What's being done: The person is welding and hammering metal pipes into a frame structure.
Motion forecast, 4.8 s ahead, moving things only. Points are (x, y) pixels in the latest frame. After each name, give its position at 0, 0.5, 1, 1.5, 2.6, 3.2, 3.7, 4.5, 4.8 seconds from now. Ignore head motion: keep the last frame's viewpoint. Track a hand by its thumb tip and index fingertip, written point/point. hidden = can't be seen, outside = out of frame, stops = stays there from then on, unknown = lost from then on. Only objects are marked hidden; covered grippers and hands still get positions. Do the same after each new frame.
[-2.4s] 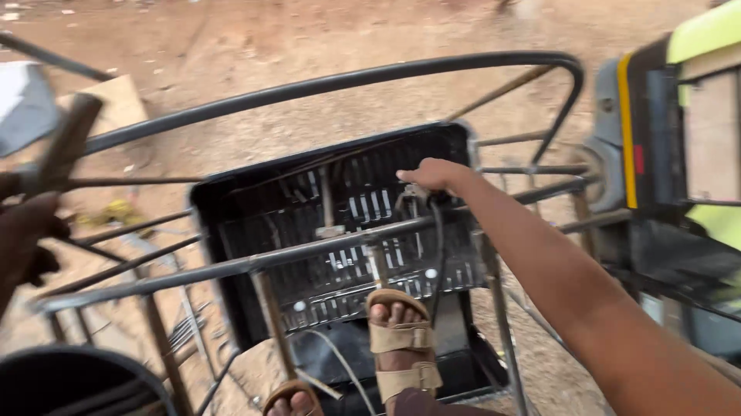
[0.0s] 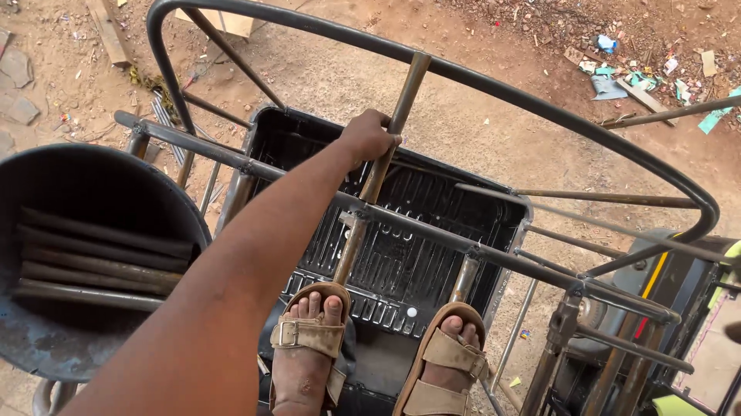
black welding electrode holder: hidden (674, 287) (598, 261) (570, 256) (521, 263) (523, 262) (526, 258) (512, 268) (516, 264)
left hand: (400, 140)/(391, 128) (398, 137)/(389, 130) (397, 140)/(388, 134) (395, 138)/(385, 134) (392, 139)/(381, 137) (390, 140)/(378, 133) stops

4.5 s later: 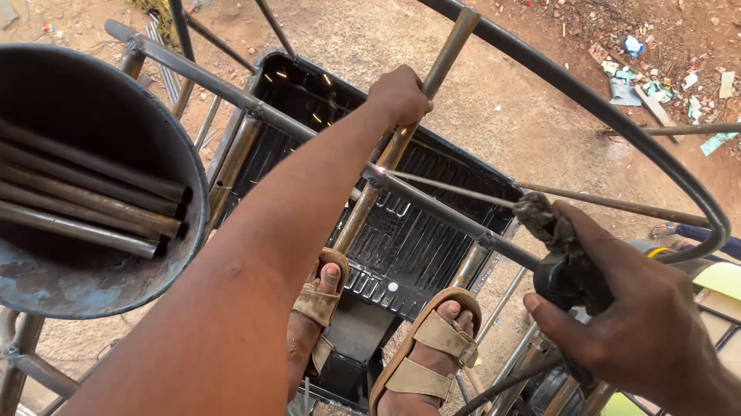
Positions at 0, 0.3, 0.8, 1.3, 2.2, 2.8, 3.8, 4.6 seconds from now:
black welding electrode holder: (564, 268) (569, 266) (592, 255) (564, 291) (570, 281) (573, 279) (575, 274) (573, 270)
right hand: (541, 306)/(574, 207) (542, 305)/(573, 206) (564, 275)/(583, 240) (535, 318)/(568, 230) (537, 316)/(571, 224) (539, 314)/(569, 223) (545, 306)/(577, 219) (543, 303)/(578, 215)

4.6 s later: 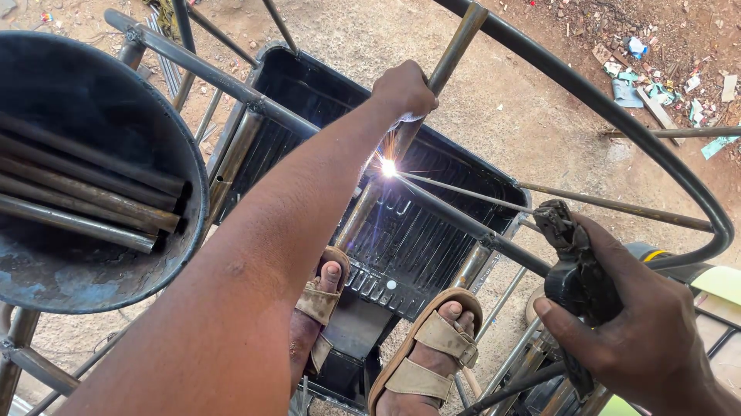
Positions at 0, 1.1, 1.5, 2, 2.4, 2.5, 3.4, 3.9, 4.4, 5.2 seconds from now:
black welding electrode holder: (578, 275) (577, 274) (587, 271) (580, 269) (587, 270) (587, 269) (582, 268) (584, 266) (587, 262) (533, 232)
left hand: (435, 106)/(421, 90) (432, 105)/(421, 92) (435, 101)/(419, 87) (437, 103)/(421, 85) (436, 102)/(418, 84) (435, 101)/(417, 84) (434, 102)/(421, 89) (434, 101)/(417, 85) (434, 101)/(419, 88) (414, 102)/(420, 92)
right hand: (546, 308)/(584, 219) (546, 308)/(582, 221) (552, 302)/(590, 218) (546, 299)/(581, 214) (552, 299)/(589, 216) (552, 298)/(591, 217) (549, 300)/(578, 216) (550, 296)/(583, 215) (555, 293)/(577, 222) (505, 271)/(538, 170)

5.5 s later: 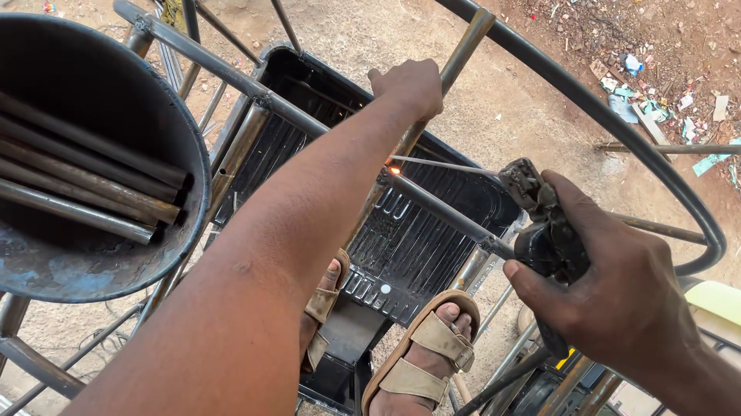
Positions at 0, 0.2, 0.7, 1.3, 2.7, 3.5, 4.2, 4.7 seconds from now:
black welding electrode holder: (549, 236) (546, 236) (554, 233) (562, 246) (549, 250) (549, 250) (540, 252) (579, 263)
right hand: (521, 275)/(556, 182) (515, 272)/(548, 177) (517, 262)/(542, 186) (522, 271)/(564, 183) (518, 283)/(554, 193) (516, 284)/(553, 192) (507, 286)/(540, 193) (534, 295)/(570, 202)

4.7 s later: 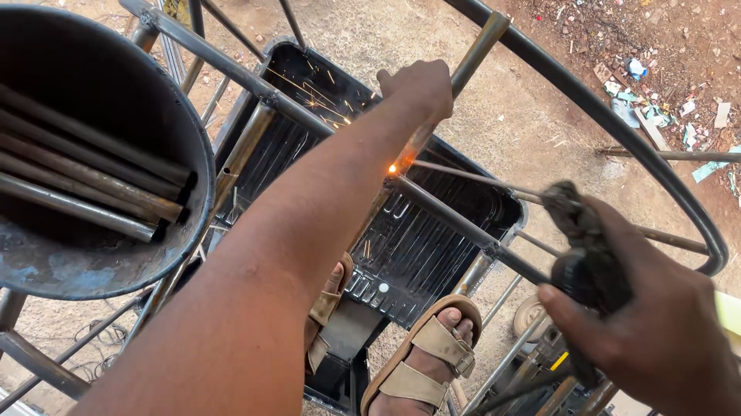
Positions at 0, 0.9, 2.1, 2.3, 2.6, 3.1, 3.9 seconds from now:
black welding electrode holder: (587, 263) (425, 274) hidden hidden (449, 290) stops
short steel pipe: (448, 92) (510, 105) stops
short rusty steel pipe: (93, 177) (93, 177) (93, 177) (93, 177) (93, 177) (159, 168) (307, 27)
metal-handled hammer: hidden (608, 367) (608, 367) (608, 367) (608, 367) (629, 376) (636, 381)
left hand: (436, 111)/(438, 96) (402, 81)/(374, 76) (200, 173)/(177, 186) (208, 173)/(168, 192) (191, 190)/(151, 203) (213, 182)/(190, 199) outside
right hand: (543, 293)/(582, 201) (427, 302)/(446, 277) unknown

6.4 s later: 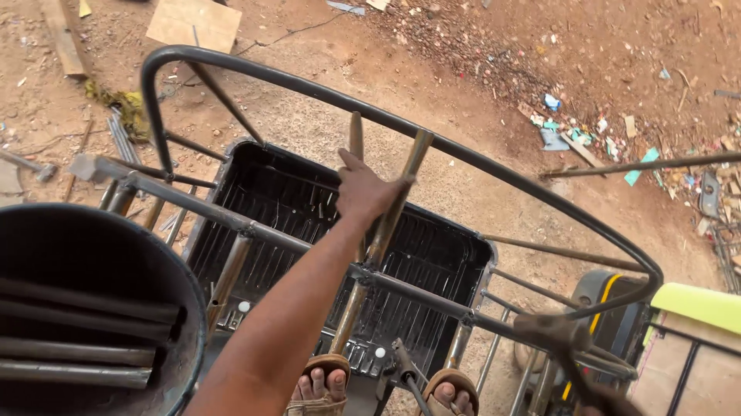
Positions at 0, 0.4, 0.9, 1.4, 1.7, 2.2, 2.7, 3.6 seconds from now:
short rusty steel pipe: (357, 185) (356, 183) (351, 173) (368, 180) (352, 180) (357, 183) (370, 185) (375, 194)
metal-handled hammer: (579, 361) (432, 61) (297, 33) (412, 69) (195, 32) (386, 3) (588, 113) (541, 142)
left hand: (416, 183)/(338, 152) (409, 207)/(337, 163) (402, 200)/(337, 164) (398, 198)/(341, 165) (396, 194)/(336, 162) (397, 208)/(350, 177) (410, 211)/(367, 184) (398, 190)/(374, 191)
right hand: (620, 406)/(620, 378) (464, 75)/(460, 48) (304, 69)/(301, 62) (362, 103)/(352, 98) (187, 40)/(191, 30) (402, 42)/(405, 5) (551, 184)/(542, 195) (502, 202)/(474, 227)

